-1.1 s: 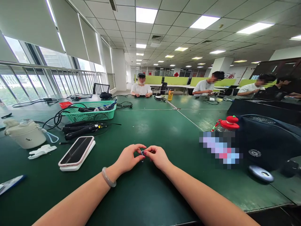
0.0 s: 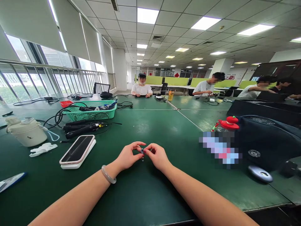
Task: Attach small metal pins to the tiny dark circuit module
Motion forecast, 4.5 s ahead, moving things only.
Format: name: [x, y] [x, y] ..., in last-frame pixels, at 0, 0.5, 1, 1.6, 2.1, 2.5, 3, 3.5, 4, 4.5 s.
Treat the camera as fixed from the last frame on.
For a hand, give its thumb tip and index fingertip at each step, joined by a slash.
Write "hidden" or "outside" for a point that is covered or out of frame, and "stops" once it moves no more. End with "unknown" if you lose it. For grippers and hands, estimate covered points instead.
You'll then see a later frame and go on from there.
left hand: [143, 155]/[145, 145] [143, 154]/[145, 146] [141, 150]/[140, 148] [144, 152]/[146, 150] [143, 152]/[145, 147] [144, 155]/[148, 146] [144, 151]/[144, 149] [140, 148]/[141, 146] [143, 149]/[144, 147] [146, 151]/[145, 150]

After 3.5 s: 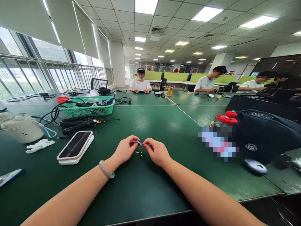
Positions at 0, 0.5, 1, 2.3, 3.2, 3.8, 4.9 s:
left hand: [138, 144]/[140, 142] [142, 144]/[143, 142] [144, 146]/[143, 145] [137, 143]/[138, 139] [143, 152]/[141, 148] [143, 153]/[141, 149] [141, 150]/[138, 146]
right hand: [145, 145]/[143, 145] [144, 144]/[145, 146] [143, 143]/[146, 146] [144, 150]/[140, 148] [144, 146]/[144, 150] [142, 148]/[144, 149] [143, 149]/[143, 151]

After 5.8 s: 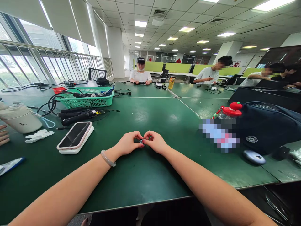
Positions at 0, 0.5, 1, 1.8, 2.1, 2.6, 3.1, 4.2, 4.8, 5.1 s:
tiny dark circuit module: [142, 141] [141, 140] [142, 142] [137, 132] [139, 135] [140, 137] [140, 137] [142, 140] [141, 142] [141, 138]
left hand: [143, 145]/[142, 141] [144, 145]/[141, 141] [144, 145]/[141, 142] [139, 133]/[137, 131] [141, 139]/[139, 135] [144, 141]/[138, 137] [142, 139]/[138, 136] [144, 145]/[140, 140] [143, 147]/[140, 142] [144, 143]/[140, 137]
right hand: [142, 141]/[145, 140] [142, 141]/[143, 140] [143, 140]/[144, 141] [144, 144]/[143, 142] [143, 145]/[142, 146] [145, 136]/[143, 137] [144, 137]/[143, 138] [151, 140]/[152, 142] [145, 140]/[144, 142] [145, 140]/[144, 138]

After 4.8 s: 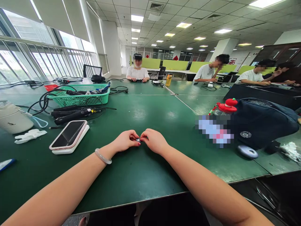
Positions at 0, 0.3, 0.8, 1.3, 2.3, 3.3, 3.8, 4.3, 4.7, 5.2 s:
tiny dark circuit module: [138, 140] [139, 136] [137, 135] hidden hidden [133, 138] [142, 138] [138, 135] [138, 134] [141, 134]
left hand: [140, 145]/[138, 140] [141, 141]/[137, 135] [140, 137]/[141, 134] [119, 130]/[121, 127] [104, 129]/[106, 128] [135, 128]/[138, 125] [143, 135]/[144, 132] [139, 132]/[139, 132] [141, 137]/[141, 130] [141, 139]/[144, 131]
right hand: [142, 138]/[141, 140] [142, 138]/[141, 136] [138, 139]/[141, 138] [146, 132]/[146, 134] [145, 136]/[144, 138] [143, 142]/[142, 137] [141, 143]/[140, 138] [144, 136]/[142, 138] [143, 137]/[142, 136] [143, 137]/[145, 133]

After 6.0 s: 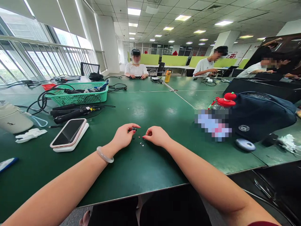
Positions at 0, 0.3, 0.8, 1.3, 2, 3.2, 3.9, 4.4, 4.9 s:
tiny dark circuit module: [134, 129] [134, 130] [139, 131] [138, 132] [139, 133] [139, 133] [135, 129] stops
left hand: [135, 131]/[140, 128] [137, 132]/[138, 129] [140, 134]/[140, 129] [140, 135]/[139, 131] [140, 137]/[137, 133] [142, 137]/[139, 133] [139, 132]/[134, 129] [140, 133]/[136, 130] [138, 131]/[135, 129]
right hand: [143, 137]/[148, 138] [144, 138]/[146, 140] [145, 131]/[144, 133] [142, 132]/[140, 133] [145, 134]/[145, 136] [142, 132]/[139, 134] [140, 137]/[140, 137] [141, 131]/[140, 131] [141, 134]/[142, 133]

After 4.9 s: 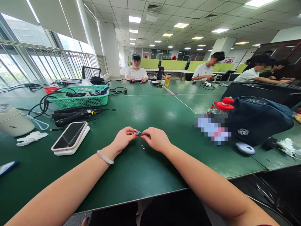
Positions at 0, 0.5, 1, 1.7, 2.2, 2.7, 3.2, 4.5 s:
tiny dark circuit module: [137, 132] [138, 134] [138, 135] [139, 137] stops
small metal pin: [143, 148] hidden hidden [144, 140] [144, 141] [145, 140] hidden hidden
left hand: [139, 134]/[136, 132] [141, 136]/[138, 134] [141, 137]/[138, 134] [141, 139]/[139, 136] stops
right hand: [141, 137]/[143, 136] [144, 142]/[144, 144] [145, 144]/[145, 144] [148, 139]/[145, 141] [148, 139]/[148, 141] [150, 139]/[149, 140] [146, 135]/[145, 137] [144, 135]/[143, 135]

